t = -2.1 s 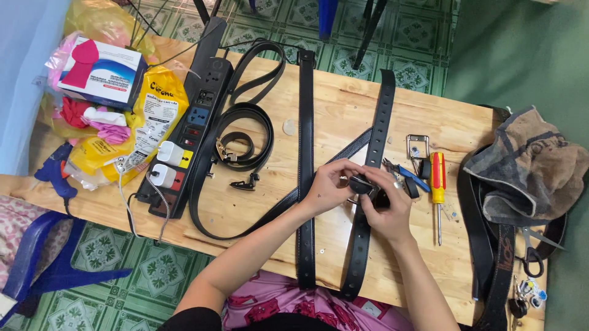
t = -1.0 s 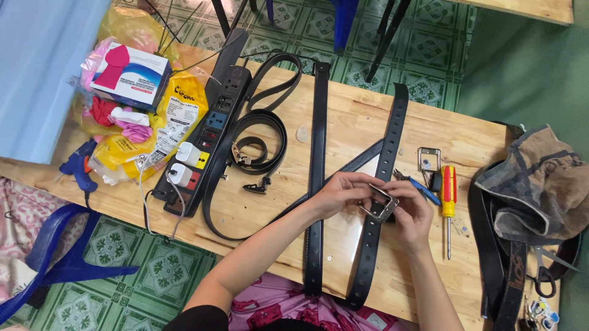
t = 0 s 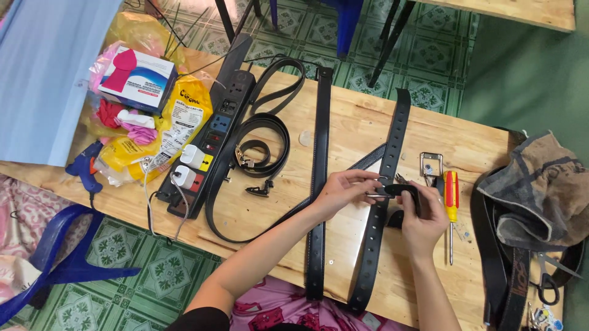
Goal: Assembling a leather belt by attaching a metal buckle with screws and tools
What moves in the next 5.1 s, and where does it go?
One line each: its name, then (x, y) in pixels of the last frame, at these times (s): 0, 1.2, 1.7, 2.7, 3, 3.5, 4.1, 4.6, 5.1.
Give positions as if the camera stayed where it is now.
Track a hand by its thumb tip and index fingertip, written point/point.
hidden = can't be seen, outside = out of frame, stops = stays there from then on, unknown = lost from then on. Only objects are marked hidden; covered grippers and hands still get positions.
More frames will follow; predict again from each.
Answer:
silver metal belt buckle: (378, 188) (374, 167) (376, 165) (356, 158) (361, 164) (367, 169) (374, 172) (373, 169) (369, 173)
left hand: (373, 182)/(379, 176) (368, 183)/(370, 161) (372, 178)/(374, 163) (369, 175)/(359, 154) (371, 181)/(363, 157) (369, 185)/(369, 159) (366, 181)/(374, 158) (370, 187)/(374, 162) (372, 186)/(374, 164)
right hand: (405, 191)/(410, 184) (406, 191)/(415, 195) (406, 193)/(417, 199) (400, 188)/(410, 199) (402, 192)/(407, 196) (405, 191)/(401, 189) stops

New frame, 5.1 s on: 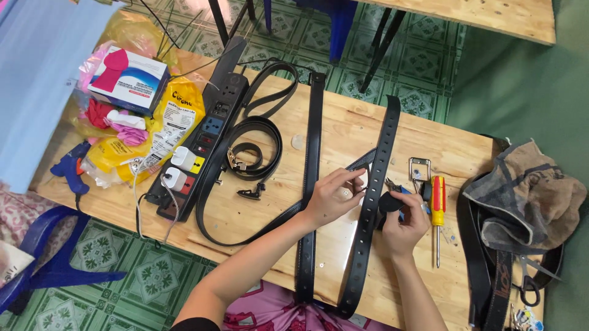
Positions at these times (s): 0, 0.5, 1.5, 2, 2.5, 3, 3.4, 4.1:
short black leather piece: (391, 203) (394, 210) (401, 192) (385, 194) (381, 193) (383, 195) (381, 193) (378, 194)
left hand: (362, 191)/(365, 170) (364, 189)/(365, 160) (362, 189)/(361, 155) (361, 187)/(358, 154) (370, 195)/(363, 156) (374, 198)/(370, 162) (368, 195)/(370, 170) (370, 194)/(372, 180)
right hand: (395, 195)/(391, 192) (398, 205)/(385, 204) (401, 189)/(407, 181) (383, 194)/(389, 185) (369, 196)/(385, 179) (370, 196)/(387, 180) (378, 193)/(384, 184) (369, 196)/(381, 183)

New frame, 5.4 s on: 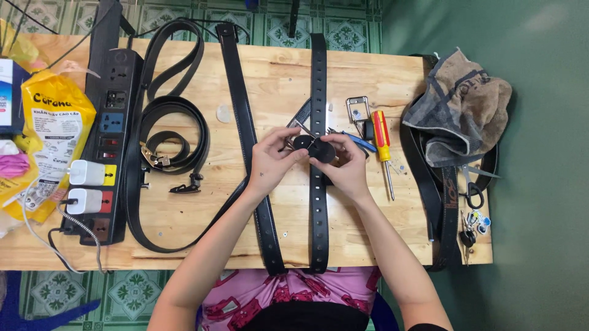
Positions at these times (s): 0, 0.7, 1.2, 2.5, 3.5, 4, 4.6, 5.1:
silver metal belt buckle: (299, 136) (301, 139) (297, 137) (313, 152) (309, 149) (309, 150) (310, 152) (307, 145)
short black leather piece: (315, 148) (313, 148) (312, 144) (325, 152) (327, 154) (325, 156) (328, 156) (323, 152)
left hand: (308, 150)/(299, 126) (312, 160)/(303, 136) (311, 157)/(302, 139) (301, 152)/(300, 137) (302, 146)/(297, 133) (302, 146)/(301, 130) (299, 145)/(307, 133) (296, 143)/(297, 126)
right hand: (310, 160)/(322, 136) (307, 160)/(320, 132) (318, 157)/(324, 133) (324, 155)/(327, 134) (311, 154)/(315, 141) stops

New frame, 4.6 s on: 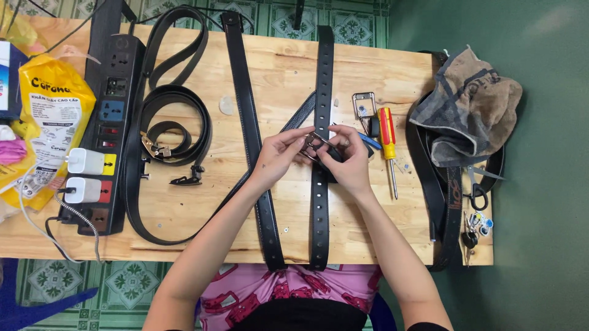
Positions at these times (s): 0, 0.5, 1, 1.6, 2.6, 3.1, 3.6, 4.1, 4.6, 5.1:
silver metal belt buckle: (315, 147) (312, 140) (311, 140) (313, 141) (300, 146) (302, 144) (301, 140) (303, 143) stops
left hand: (303, 140)/(312, 128) (301, 137)/(302, 119) (300, 135)/(300, 118) (300, 135)/(300, 117) (316, 155)/(314, 151) (311, 149)/(311, 145) (309, 147)/(309, 143) (315, 152)/(314, 143) (314, 155)/(315, 149) (313, 153)/(313, 150)
right hand: (319, 152)/(329, 127) (316, 153)/(331, 124) (319, 150)/(328, 129) (323, 149)/(332, 127) (313, 158)/(316, 140) (314, 155)/(317, 155) (314, 153)/(316, 155) (321, 150)/(323, 150) (319, 154)/(322, 153) (317, 152)/(317, 149)

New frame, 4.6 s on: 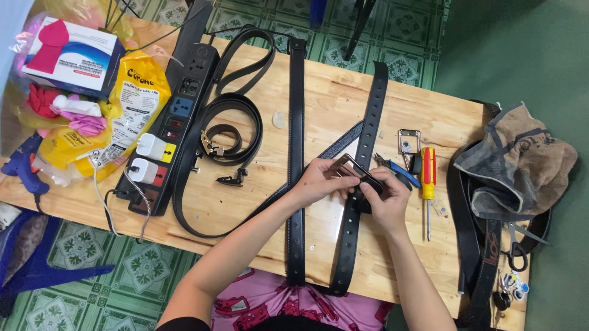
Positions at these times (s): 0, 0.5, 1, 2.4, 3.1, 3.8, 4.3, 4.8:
silver metal belt buckle: (348, 170) (348, 170) (355, 169) (354, 175) (362, 175) (356, 174) (353, 175) (364, 172)
short black leather piece: (372, 183) (370, 181) (374, 180) (362, 194) (368, 196) (362, 195) (360, 196) (367, 191)
right hand: (362, 182)/(364, 181) (360, 179)/(360, 176) (366, 176)/(364, 174) (354, 187)/(359, 204) (359, 189)/(361, 207) (353, 187)/(360, 206) (353, 187)/(361, 206) (360, 183)/(361, 198)

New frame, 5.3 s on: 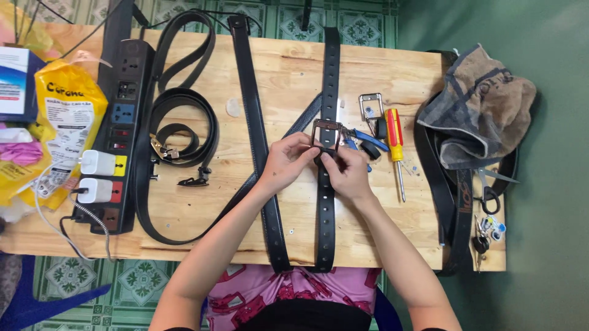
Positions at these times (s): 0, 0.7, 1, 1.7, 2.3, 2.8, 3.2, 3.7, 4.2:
silver metal belt buckle: (326, 135) (330, 150) (329, 149) (329, 144) (331, 144) (330, 149) (332, 146) (333, 144) (328, 142)
short black leather piece: (327, 154) (306, 151) (302, 151) (304, 146) (307, 147) (309, 150) (310, 147) (309, 146) (304, 143)
left hand: (320, 149)/(320, 147) (310, 144)/(320, 136) (310, 142)/(320, 135) (314, 147)/(317, 132) (318, 146)/(319, 132) (316, 153)/(307, 134) (318, 151)/(309, 128) (318, 148)/(303, 124) (315, 145)/(294, 121)
right hand: (324, 152)/(325, 158) (326, 146)/(328, 145) (326, 148)/(325, 142) (330, 144)/(333, 138) (332, 145)/(339, 132) (333, 150)/(338, 130) (335, 147)/(341, 127) (333, 147)/(348, 126) (336, 142)/(346, 126)

